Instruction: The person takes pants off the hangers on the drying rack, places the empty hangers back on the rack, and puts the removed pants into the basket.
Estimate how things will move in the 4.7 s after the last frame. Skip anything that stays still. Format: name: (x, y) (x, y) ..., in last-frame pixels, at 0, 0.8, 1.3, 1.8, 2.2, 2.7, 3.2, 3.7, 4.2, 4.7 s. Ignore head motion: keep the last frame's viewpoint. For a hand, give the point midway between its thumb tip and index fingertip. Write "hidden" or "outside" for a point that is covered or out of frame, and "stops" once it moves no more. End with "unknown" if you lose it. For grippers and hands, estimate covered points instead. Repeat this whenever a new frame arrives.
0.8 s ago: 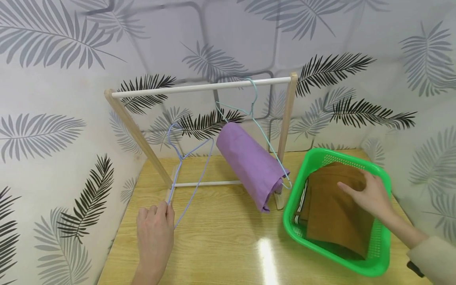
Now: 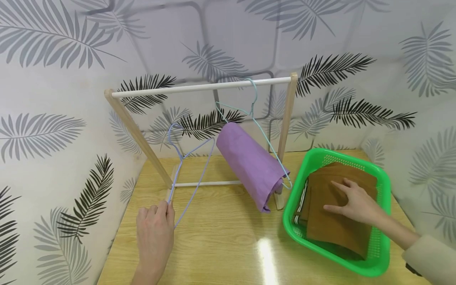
right hand: (321, 191) (319, 197) (319, 200) (318, 204) (321, 202) (332, 216) (334, 223) (331, 225) (332, 228) (331, 230)

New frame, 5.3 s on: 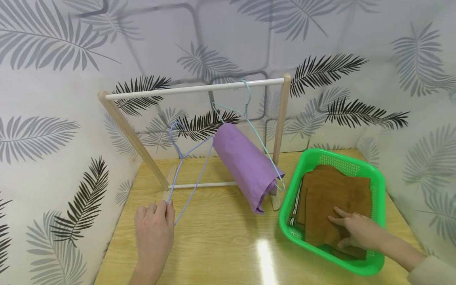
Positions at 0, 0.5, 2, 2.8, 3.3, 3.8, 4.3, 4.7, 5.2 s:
blue hanger: (182, 158) (181, 159) (176, 157) (174, 156) (175, 156) (174, 151) (167, 138) (156, 128) (145, 121)
left hand: (174, 208) (172, 207) (169, 206) (167, 205) (167, 205) (165, 200) (155, 192) (142, 181) (129, 174)
right hand: (325, 226) (324, 209) (297, 139) (279, 132) stops

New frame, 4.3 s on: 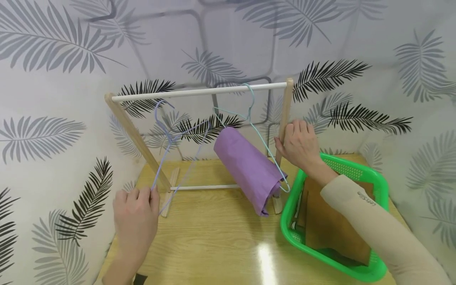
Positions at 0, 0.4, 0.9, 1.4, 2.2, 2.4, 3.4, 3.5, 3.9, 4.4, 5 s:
blue hanger: (171, 140) (161, 130) (150, 122) (151, 123) (153, 127) stops
left hand: (159, 193) (145, 182) (134, 175) (137, 171) (143, 171) (144, 172) (145, 165) (146, 162) (167, 157) (201, 159) (228, 157)

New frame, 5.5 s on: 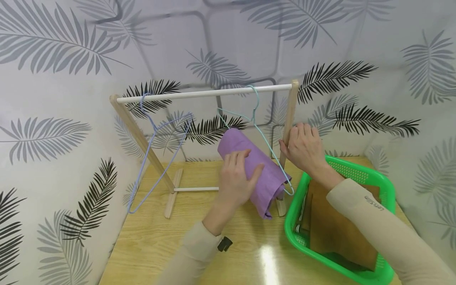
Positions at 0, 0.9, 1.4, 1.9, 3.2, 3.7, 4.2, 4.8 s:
left hand: (256, 157) (278, 163) (272, 167) (267, 172) (252, 169) (244, 168) (238, 165) (234, 164)

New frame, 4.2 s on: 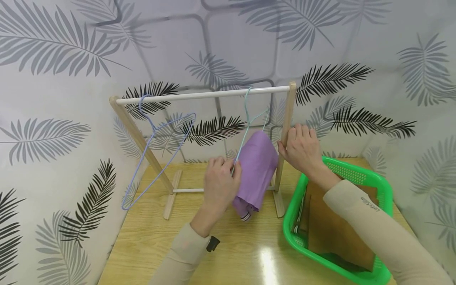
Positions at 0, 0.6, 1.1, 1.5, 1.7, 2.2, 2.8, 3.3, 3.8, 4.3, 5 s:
mint green hanger: (248, 127) (247, 127) (246, 126) (245, 125) (245, 125) (239, 120) (231, 121) (226, 124) (229, 136) (233, 143) (238, 152)
purple pants: (255, 173) (253, 173) (250, 175) (248, 175) (248, 177) (245, 174) (240, 173) (237, 177) (237, 187) (238, 194) (241, 204)
left hand: (237, 165) (233, 165) (230, 164) (228, 164) (228, 164) (222, 162) (213, 163) (210, 168) (210, 177) (212, 184) (218, 191)

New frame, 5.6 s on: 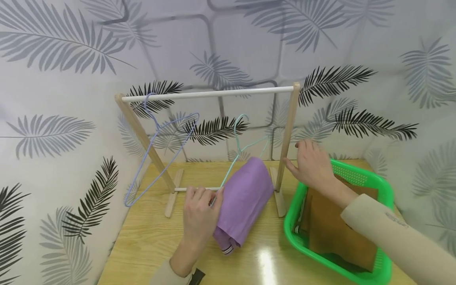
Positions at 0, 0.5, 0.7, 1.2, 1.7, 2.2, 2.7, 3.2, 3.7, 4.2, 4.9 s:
mint green hanger: (239, 154) (240, 153) (240, 154) (240, 153) (239, 150) (238, 148) (240, 147) (241, 145) (241, 145) (242, 147) (237, 144)
purple pants: (243, 203) (244, 202) (244, 202) (244, 201) (243, 201) (242, 200) (244, 197) (245, 195) (246, 193) stops
right hand: (288, 154) (286, 162) (285, 164) (283, 174) (276, 182) (267, 186) (263, 191) (255, 190) (254, 186) (252, 182) (246, 180)

